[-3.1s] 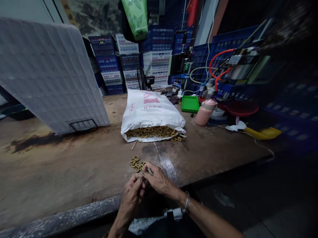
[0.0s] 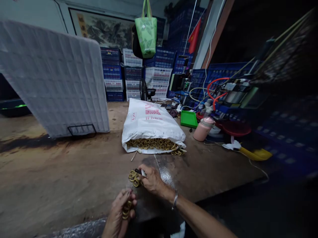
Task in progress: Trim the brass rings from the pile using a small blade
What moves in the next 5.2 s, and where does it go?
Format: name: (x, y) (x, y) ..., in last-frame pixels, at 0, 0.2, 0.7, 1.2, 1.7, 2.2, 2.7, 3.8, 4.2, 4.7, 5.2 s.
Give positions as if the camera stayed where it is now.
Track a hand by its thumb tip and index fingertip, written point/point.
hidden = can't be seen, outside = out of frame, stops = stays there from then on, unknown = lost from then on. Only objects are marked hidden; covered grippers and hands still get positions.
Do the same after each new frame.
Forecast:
small blade with white handle: (141, 172) (141, 185) (144, 184) (142, 189) (136, 197) (142, 178) (132, 166) (142, 178) (146, 175) (142, 175) (142, 176)
bunch of brass rings: (127, 210) (131, 210) hidden hidden hidden (130, 229) (123, 217) hidden hidden hidden hidden
brass ring: (138, 181) (138, 192) (135, 194) (133, 196) (131, 200) (135, 202) hidden hidden hidden hidden hidden
left hand: (131, 192)/(131, 191) (134, 191)/(135, 190) (137, 197)/(138, 199) (133, 196)/(133, 201) (133, 197)/(132, 199) (133, 202)/(133, 208) (125, 201)/(128, 201) (138, 183)/(138, 187) (135, 181)/(134, 184) (136, 185)/(137, 183) (134, 185)/(134, 188)
right hand: (141, 176)/(138, 174) (140, 189)/(136, 188) (137, 189)/(139, 195) (136, 191)/(136, 197) (143, 201)/(137, 198) (148, 183)/(144, 179) (134, 172)/(134, 170) (139, 181)/(138, 181) (142, 176)/(140, 176) (136, 178)/(138, 183) (137, 177)/(137, 183)

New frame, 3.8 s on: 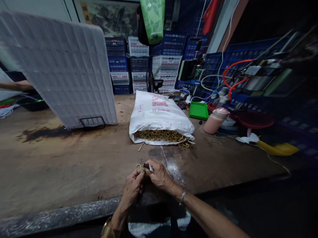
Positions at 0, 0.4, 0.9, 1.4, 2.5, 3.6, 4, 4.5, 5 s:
small blade with white handle: (149, 167) (152, 164) (149, 164) (149, 165) hidden (146, 166) (147, 167) (147, 168) (141, 179)
left hand: (145, 171)/(145, 175) (142, 169)/(142, 172) (143, 173)/(144, 171) (141, 173)/(141, 176) (135, 173)/(137, 177) (137, 176)/(138, 177) (137, 176)/(137, 177) (139, 177)/(139, 180) (136, 177)/(135, 178)

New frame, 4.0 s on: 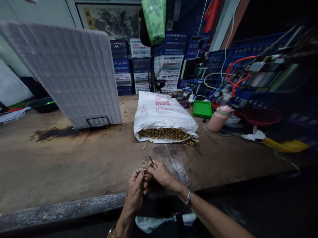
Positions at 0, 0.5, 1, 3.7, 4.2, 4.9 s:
small blade with white handle: (153, 163) (153, 164) (147, 174) (154, 172) (166, 170) (178, 165)
brass ring: hidden hidden hidden hidden (160, 176) (175, 165)
left hand: (143, 171)/(143, 172) (145, 172)/(145, 176) (142, 172)/(141, 173) (153, 180)/(149, 176) (163, 178)/(162, 178) (176, 166)/(174, 170)
right hand: (146, 168)/(149, 171) (147, 167)/(148, 171) (154, 179)/(147, 176) (153, 174)/(151, 176) (161, 171)/(162, 177) (178, 166)/(174, 166)

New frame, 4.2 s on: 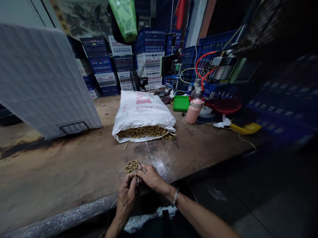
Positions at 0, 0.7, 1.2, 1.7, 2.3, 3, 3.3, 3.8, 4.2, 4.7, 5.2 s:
small blade with white handle: (142, 168) (155, 161) (153, 165) (140, 158) (137, 155) (132, 160) (133, 164) (134, 165) (137, 163) (131, 174) (127, 168)
bunch of brass rings: hidden hidden hidden hidden (124, 191) hidden hidden hidden hidden hidden (103, 193)
brass ring: (136, 175) (151, 162) (151, 165) (143, 176) hidden hidden hidden hidden hidden hidden hidden
brass ring: hidden hidden hidden hidden (138, 168) (129, 167) (127, 167) (128, 169) (128, 172) (126, 174) (105, 180)
left hand: (138, 177)/(138, 177) (151, 162)/(150, 167) (153, 162)/(152, 166) (143, 174)/(144, 178) (125, 182)/(125, 181) (122, 174)/(124, 172) (127, 170)/(129, 173) (130, 172)/(131, 175) (126, 172)/(128, 175) (126, 173)/(127, 178) (104, 179)/(107, 182)
right hand: (137, 170)/(138, 176) (154, 163)/(151, 162) (159, 167)/(154, 164) (143, 160)/(141, 160) (141, 159)/(138, 158) (130, 164)/(130, 165) (128, 167)/(129, 171) (128, 166)/(134, 173) (132, 165)/(132, 170) (138, 176)/(131, 175) (131, 171)/(129, 169)

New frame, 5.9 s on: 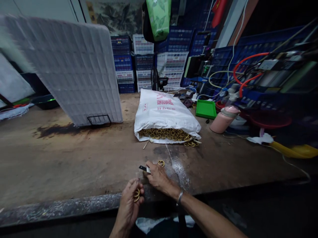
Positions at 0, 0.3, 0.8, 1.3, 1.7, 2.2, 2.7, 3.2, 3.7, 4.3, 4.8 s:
small blade with white handle: (145, 169) (151, 166) (150, 171) (151, 169) (146, 178) (152, 166) (147, 170) (145, 172) (146, 173) (145, 180) (165, 160)
brass ring: (144, 173) (144, 174) (144, 178) (145, 176) (142, 178) (136, 178) hidden hidden hidden hidden hidden
brass ring: hidden hidden hidden hidden (152, 169) (152, 169) (146, 173) (140, 177) (140, 179) (140, 181) (142, 178)
left hand: (138, 181)/(138, 181) (143, 178)/(143, 178) (145, 178)/(145, 181) (144, 177)/(144, 183) (144, 176)/(143, 180) (134, 176)/(136, 181) (135, 178)/(134, 180) (142, 178)/(143, 181) stops
right hand: (147, 172)/(146, 171) (145, 173)/(147, 174) (146, 174)/(149, 179) (151, 172)/(149, 177) (153, 182)/(147, 179) (157, 169)/(155, 167) (154, 172)/(150, 169) (143, 175)/(144, 176) (143, 176)/(147, 182) (152, 184)/(146, 181) (169, 165)/(164, 163)

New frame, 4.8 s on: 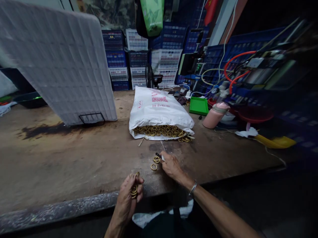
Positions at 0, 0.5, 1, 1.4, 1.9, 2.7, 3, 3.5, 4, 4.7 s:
small blade with white handle: (160, 156) (152, 167) (155, 163) (154, 164) (152, 166) (152, 168) (159, 156) (155, 159) (153, 159) (151, 162)
bunch of brass rings: (134, 192) (133, 190) hidden hidden hidden hidden (141, 191) (139, 186) hidden hidden
brass ring: (154, 167) (152, 170) (149, 173) (147, 175) (145, 175) (148, 179) (144, 177) hidden hidden hidden
brass ring: (157, 160) (157, 160) (157, 160) (157, 160) (157, 160) (157, 160) (157, 160) (152, 166) (148, 172) (145, 172)
left hand: (137, 176)/(138, 180) (135, 177)/(135, 180) (141, 174)/(140, 171) (147, 176)/(148, 176) (145, 175)/(145, 180) (145, 178)/(145, 185) (143, 175)/(146, 180) (141, 173)/(141, 176) (148, 174)/(150, 172) (144, 173)/(144, 177)
right hand: (164, 161)/(159, 159) (154, 171)/(154, 166) (152, 168)/(151, 170) (149, 170)/(149, 174) (147, 169)/(148, 176) (159, 173)/(154, 168) (160, 159)/(160, 157) (157, 163)/(155, 163) (148, 168)/(148, 169) (145, 166)/(146, 172)

